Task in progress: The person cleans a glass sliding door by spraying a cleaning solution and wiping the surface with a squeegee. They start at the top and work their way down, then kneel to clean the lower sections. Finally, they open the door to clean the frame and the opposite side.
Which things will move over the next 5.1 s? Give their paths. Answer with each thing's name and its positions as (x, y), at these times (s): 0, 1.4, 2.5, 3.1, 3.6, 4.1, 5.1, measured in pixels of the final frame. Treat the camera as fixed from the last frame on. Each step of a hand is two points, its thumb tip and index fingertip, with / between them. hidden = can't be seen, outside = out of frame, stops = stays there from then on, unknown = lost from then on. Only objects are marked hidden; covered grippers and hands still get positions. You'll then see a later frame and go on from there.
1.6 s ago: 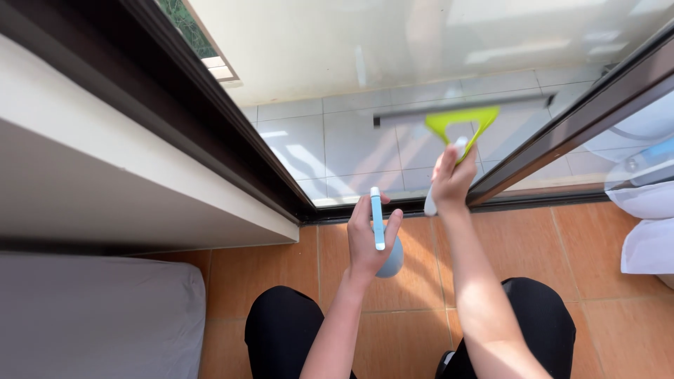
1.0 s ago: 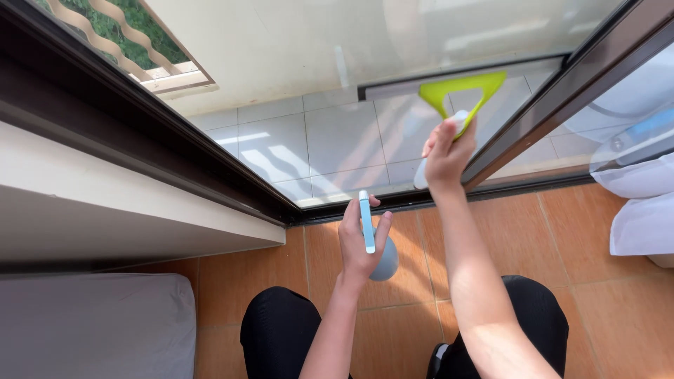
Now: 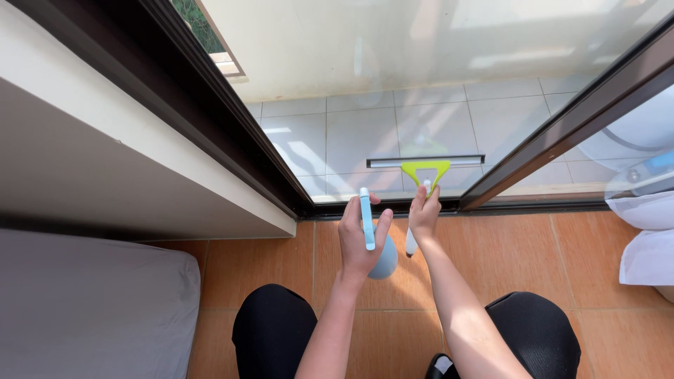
light blue spray bottle: (377, 240) (332, 247) (349, 243) (438, 200) hidden hidden hidden
green and white squeegee: (425, 175) (358, 179) (384, 205) (496, 187) hidden hidden hidden
left hand: (388, 212)/(376, 202) (337, 218)/(327, 213) (356, 219)/(345, 212) (461, 160)/(447, 141) unknown
right hand: (422, 184)/(422, 185) (348, 188)/(354, 189) (381, 212)/(383, 218) (475, 203)/(511, 203) unknown

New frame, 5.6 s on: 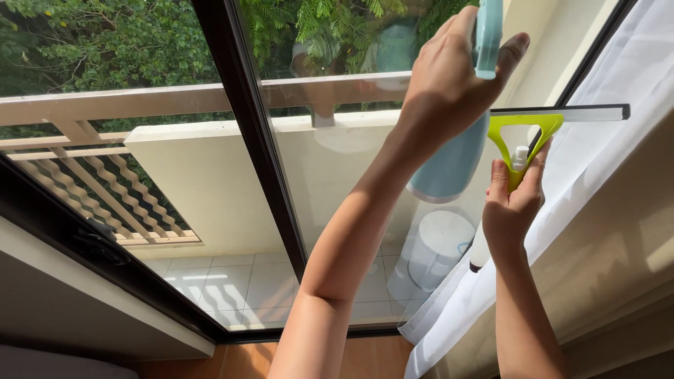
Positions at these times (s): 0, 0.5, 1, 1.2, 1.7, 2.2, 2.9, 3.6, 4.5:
light blue spray bottle: (463, 111) (301, 132) (278, 161) (284, 164) (284, 188) (290, 201) (284, 228) (283, 236) (396, 228)
green and white squeegee: (522, 139) (392, 88) (354, 60) (366, 116) (345, 110) (349, 109) (349, 173) (342, 187) (449, 155)
left hand: (524, 43)/(485, 40) (325, 70)/(297, 68) (300, 118)/(281, 112) (307, 124)/(289, 118) (305, 152)/(291, 145) (308, 170)/(296, 162) (303, 198)/(290, 191) (302, 208)/(292, 201) (418, 199)/(403, 193)
right hand: (499, 163)/(548, 135) outside (355, 85)/(368, 55) outside/(369, 2) (344, 130)/(361, 98) (344, 131)/(368, 94) (344, 190)/(363, 161) (339, 204)/(350, 182) (445, 171)/(462, 144)

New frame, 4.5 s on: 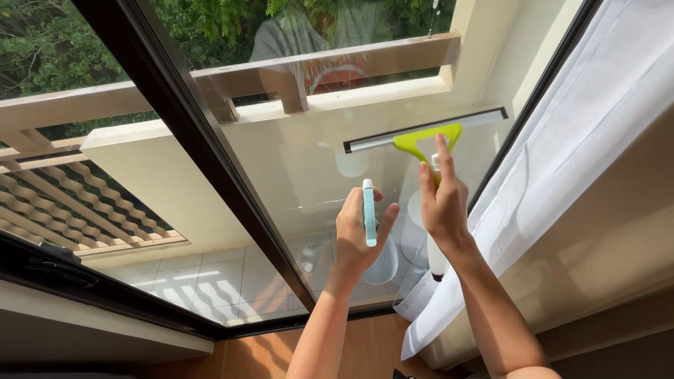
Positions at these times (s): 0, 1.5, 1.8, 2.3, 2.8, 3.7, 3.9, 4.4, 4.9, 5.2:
light blue spray bottle: (375, 239) (390, 227) (396, 238) (389, 249) (387, 264) (387, 272) (385, 275) (382, 285) (365, 291) (347, 300)
green and white squeegee: (430, 147) (438, 136) (471, 75) (422, 194) (428, 179) (422, 223) (442, 183) (417, 239) (408, 185) (385, 255)
left hand: (397, 205)/(380, 198) (405, 190)/(386, 186) (409, 201)/(390, 197) (400, 213)/(383, 209) (398, 230)/(383, 226) (398, 240)/(384, 237) (395, 243)/(381, 239) (392, 254)/(378, 250) (373, 260)/(360, 256) (353, 264)/(340, 262)
right hand: (426, 166)/(444, 134) (431, 152)/(451, 122) (463, 106)/(502, 74) (414, 210)/(438, 180) (420, 197)/(425, 176) (416, 233)/(425, 225) (431, 200)/(437, 193) (412, 248)/(418, 244) (398, 203)/(400, 197) (382, 267)/(385, 261)

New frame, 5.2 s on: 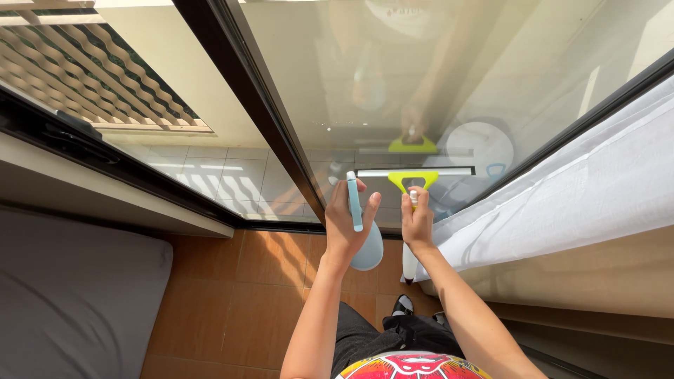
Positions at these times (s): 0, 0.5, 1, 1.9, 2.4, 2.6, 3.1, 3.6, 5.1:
light blue spray bottle: (361, 226) (304, 209) (280, 208) (267, 206) (265, 208) (262, 211) (264, 207) (267, 205) (301, 204)
green and white squeegee: (413, 184) (382, 115) (375, 107) (358, 104) (353, 136) (357, 84) (361, 164) (353, 157) (387, 121)
left hand: (376, 191)/(361, 185) (323, 178)/(309, 170) (301, 181)/(289, 172) (288, 182)/(278, 173) (287, 184)/(276, 174) (284, 184)/(273, 176) (285, 180)/(274, 172) (289, 180)/(278, 172) (322, 177)/(311, 166)
right hand: (406, 196)/(410, 190) (370, 131)/(378, 124) (359, 122)/(366, 118) (342, 118)/(351, 116) (338, 149)/(349, 146) (340, 100)/(352, 99) (351, 173)/(360, 172) (341, 163)/(352, 162) (373, 134)/(382, 132)

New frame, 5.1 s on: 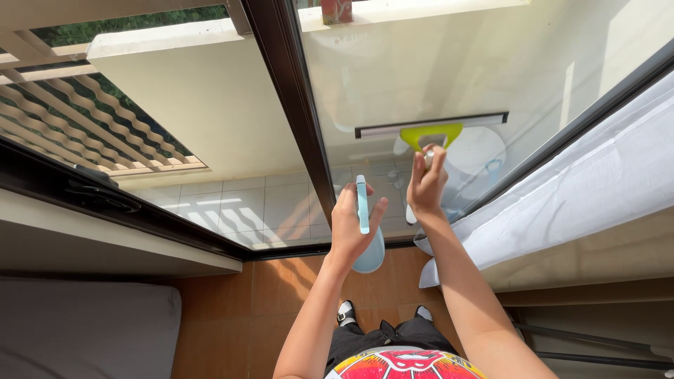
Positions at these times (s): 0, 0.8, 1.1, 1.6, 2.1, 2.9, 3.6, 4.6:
light blue spray bottle: (365, 230) (401, 233) (424, 231) (456, 245) (417, 244) (361, 247) (355, 259) (380, 260)
green and white squeegee: (431, 140) (446, 163) (520, 107) (492, 161) (510, 132) (398, 198) (380, 212) (441, 209)
left hand: (384, 201)/(369, 191) (417, 201)/(401, 194) (439, 202)/(423, 196) (468, 215)/(452, 209) (429, 213)/(416, 214) (368, 226)/(357, 220) (360, 243)/(352, 239) (390, 248)/(382, 241)
right hand: (419, 153)/(425, 150) (438, 171)/(445, 169) (506, 127)/(505, 124) (481, 172)/(486, 169) (497, 149)/(497, 143) (390, 210)/(396, 199) (375, 221)/(377, 208) (455, 181)/(452, 191)

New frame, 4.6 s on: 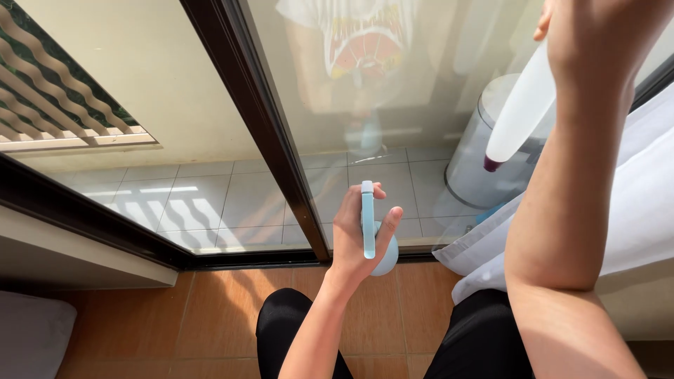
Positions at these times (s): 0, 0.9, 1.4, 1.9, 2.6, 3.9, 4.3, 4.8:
light blue spray bottle: (375, 237) (415, 247) (402, 259) (385, 262) (357, 278) (361, 283) (377, 281) (410, 290)
green and white squeegee: (532, 95) (589, 56) (514, 127) (448, 206) (400, 219) (403, 216) (452, 175) (456, 227)
left hand: (399, 208)/(381, 194) (441, 219)/(423, 204) (423, 232)/(407, 221) (401, 234)/(387, 226) (370, 248)/(356, 242) (374, 255)/(360, 248) (391, 255)/(379, 248) (428, 262)/(414, 254)
right hand: outside/(573, 26) (568, 74)/(585, 34) (500, 148)/(509, 119) (438, 214)/(445, 196) (392, 229)/(398, 210) (393, 224)/(400, 222) (439, 189)/(442, 188) (446, 236)/(452, 236)

